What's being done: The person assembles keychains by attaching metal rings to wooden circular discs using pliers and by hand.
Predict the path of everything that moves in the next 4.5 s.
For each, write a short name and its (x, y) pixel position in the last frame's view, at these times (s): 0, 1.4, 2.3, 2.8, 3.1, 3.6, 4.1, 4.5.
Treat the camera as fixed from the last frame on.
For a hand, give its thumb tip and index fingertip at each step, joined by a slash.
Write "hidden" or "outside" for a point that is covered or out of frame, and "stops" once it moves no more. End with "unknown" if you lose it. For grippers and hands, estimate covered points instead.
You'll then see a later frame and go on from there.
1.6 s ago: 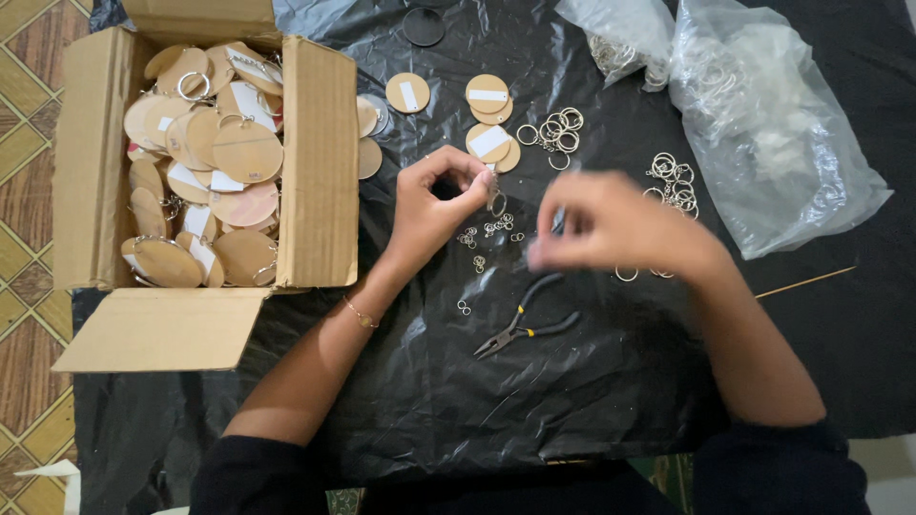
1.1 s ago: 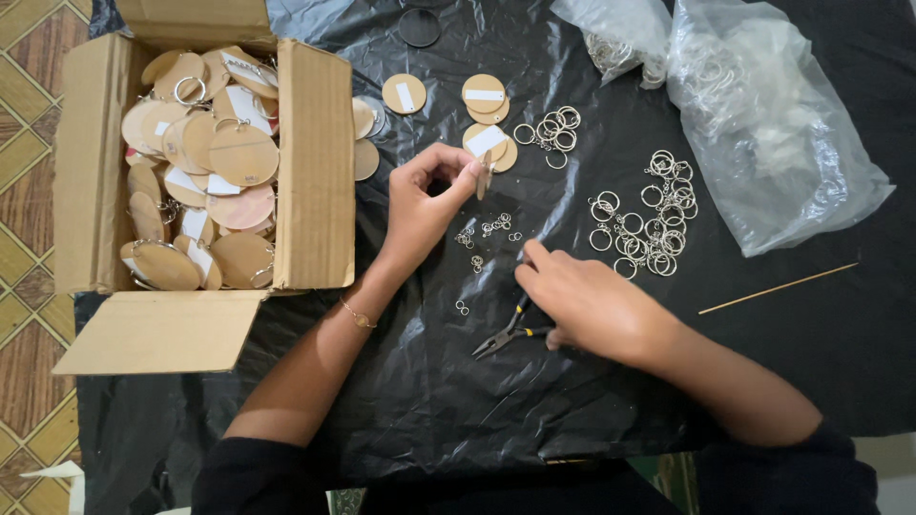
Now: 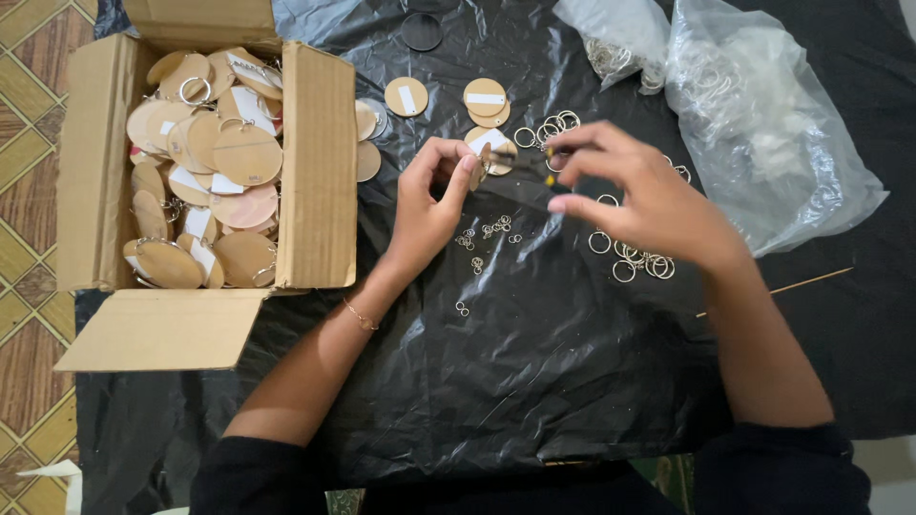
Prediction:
black needle-nose pliers with yellow trim: (535, 167) (530, 166) (530, 171) (527, 158) (533, 152) (261, 30) (156, 91) (338, 232)
round wooden disc with attached key ring: (478, 169) (474, 173) (476, 174) (500, 172) (504, 164) (289, 60) (180, 66) (203, 58)
left hand: (476, 157)/(480, 159) (494, 178)/(484, 163) (493, 176)/(487, 159) (489, 172)/(487, 155) (482, 167)/(482, 146) (441, 146)/(469, 148) (441, 142)/(450, 158) (437, 142)/(467, 140)
right hand: (553, 210)/(565, 195) (553, 197)/(563, 183) (548, 201)/(560, 188) (519, 189)/(554, 194) (517, 182)/(535, 173) (255, 50)/(291, 39) (180, 98)/(215, 89) (369, 208)/(365, 220)

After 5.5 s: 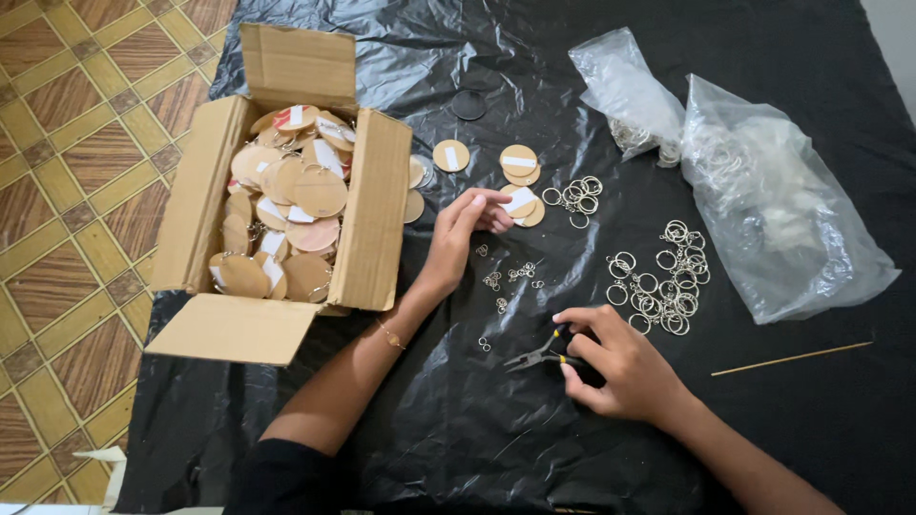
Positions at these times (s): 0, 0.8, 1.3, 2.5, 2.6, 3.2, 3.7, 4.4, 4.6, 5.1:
black needle-nose pliers with yellow trim: (547, 352) (543, 344) (573, 334) (543, 346) (541, 347) (534, 348) stops
round wooden disc with white label: (517, 202) (517, 202) (517, 202) (512, 212) (515, 214) (516, 218) (509, 222) (507, 220) (505, 221) (514, 253)
small metal jump ring: hidden hidden hidden hidden hidden hidden hidden (542, 264) (549, 247) (548, 245)
left hand: (480, 195)/(510, 195) (481, 195)/(511, 196) (477, 194)/(509, 196) (508, 230)/(497, 219) (508, 231)/(499, 215) (521, 245)/(518, 229) (510, 244)/(518, 210) (506, 233)/(519, 209) (507, 228)/(520, 213) (524, 245)/(534, 245)
right hand: (562, 364)/(575, 356) (564, 357)/(567, 351) (566, 370)/(567, 360) (562, 357)/(565, 339) (558, 358)/(559, 336) (551, 343)/(559, 336) (539, 289)/(538, 283) (547, 265)/(543, 261) (555, 254)/(552, 237) (559, 249)/(553, 240)

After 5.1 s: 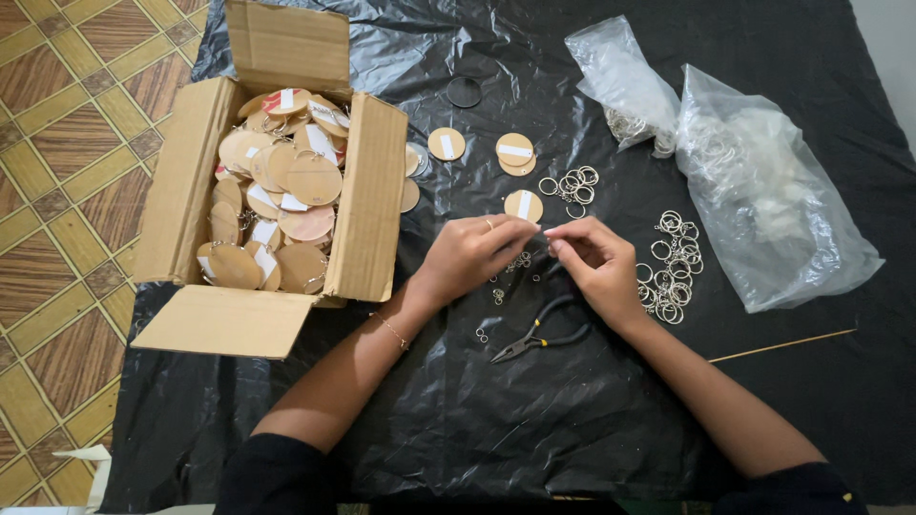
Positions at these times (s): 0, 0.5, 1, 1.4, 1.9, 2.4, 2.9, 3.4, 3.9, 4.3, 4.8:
left hand: (523, 235)/(533, 235) (531, 237)/(536, 238) (528, 240)/(537, 222) (532, 236)/(538, 209) (538, 240)/(541, 242) (538, 246)/(542, 242) (538, 248)/(545, 243) (535, 245)/(543, 241) (534, 242)/(540, 234) (534, 245)/(540, 240) (531, 249)/(535, 246)

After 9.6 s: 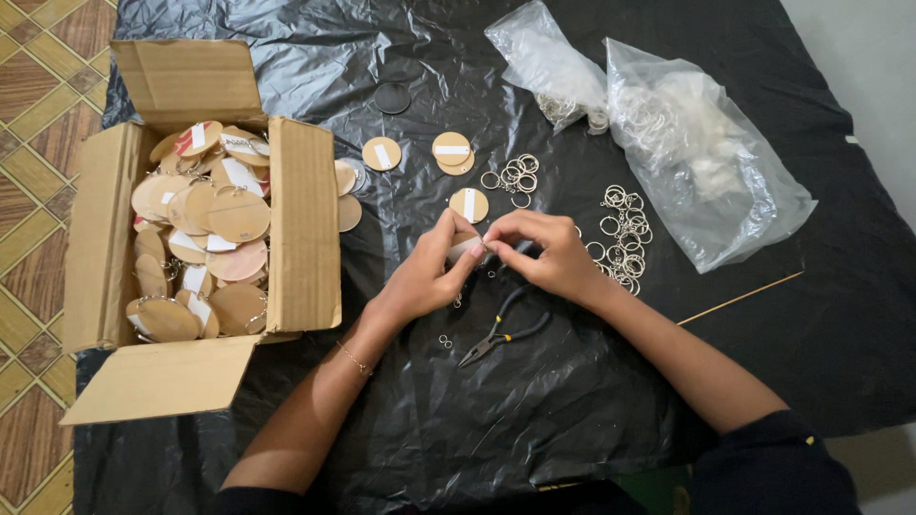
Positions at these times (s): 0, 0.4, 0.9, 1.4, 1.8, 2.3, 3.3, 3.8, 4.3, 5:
silver key ring with short chain: hidden hidden hidden hidden hidden hidden hidden (568, 242) (572, 226) (490, 222)
left hand: (479, 250)/(473, 244) (479, 253)/(471, 244) (478, 252)/(472, 244) (481, 248)/(475, 240) (481, 252)/(483, 245) (484, 256)/(480, 250) (480, 239)/(473, 237) (468, 231)/(463, 233) (470, 232)/(466, 236) (475, 237)/(472, 236)
right hand: (491, 244)/(489, 242) (489, 243)/(486, 242) (490, 244)/(486, 243) (489, 249)/(493, 246) (493, 254)/(495, 243) (496, 256)/(499, 241) (511, 220)/(512, 211) (576, 250)/(570, 225) (578, 222)/(580, 206) (491, 214)/(495, 200)

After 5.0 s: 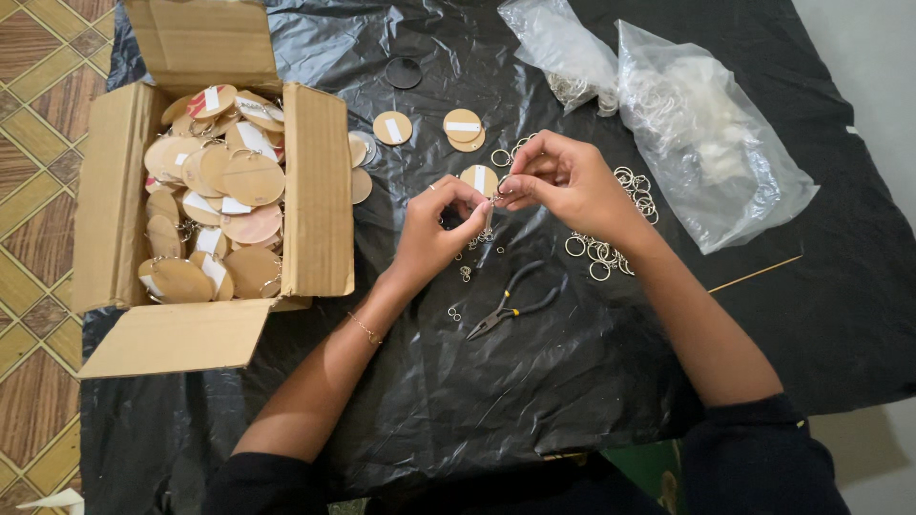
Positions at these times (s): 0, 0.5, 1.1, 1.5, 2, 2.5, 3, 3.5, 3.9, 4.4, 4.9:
black needle-nose pliers with yellow trim: (504, 309) (504, 309) (503, 312) (514, 321) (545, 244) (535, 214) (535, 215) (531, 221) (533, 221) (558, 197) (554, 204)
round wooden disc with white label: (482, 215) (481, 215) (476, 203) (474, 201) (477, 204) (482, 212) (479, 211) (482, 217) (481, 217) (482, 243) (485, 239)
silver key ring with short chain: (505, 192) (505, 191) (480, 208) (478, 207) (484, 216) (489, 225) (490, 228) (492, 231) (489, 231) (493, 232) (497, 233)
left hand: (489, 208)/(486, 206) (488, 206)/(484, 204) (479, 191)/(478, 195) (477, 186)/(474, 190) (483, 194)/(479, 196) (493, 205)/(491, 206) (498, 216)/(492, 200) (499, 215)/(496, 206) (496, 212)/(493, 203) (471, 199)/(472, 181) (479, 248)/(481, 234)
right hand: (507, 183)/(511, 170) (510, 186)/(512, 174) (546, 342)/(540, 300) (545, 321)/(563, 335) (581, 268)/(559, 282) (554, 254)/(562, 245) (552, 248)/(563, 244) (549, 248)/(563, 247) (550, 248)/(557, 250) (582, 231)/(578, 249) (575, 240)/(571, 253)

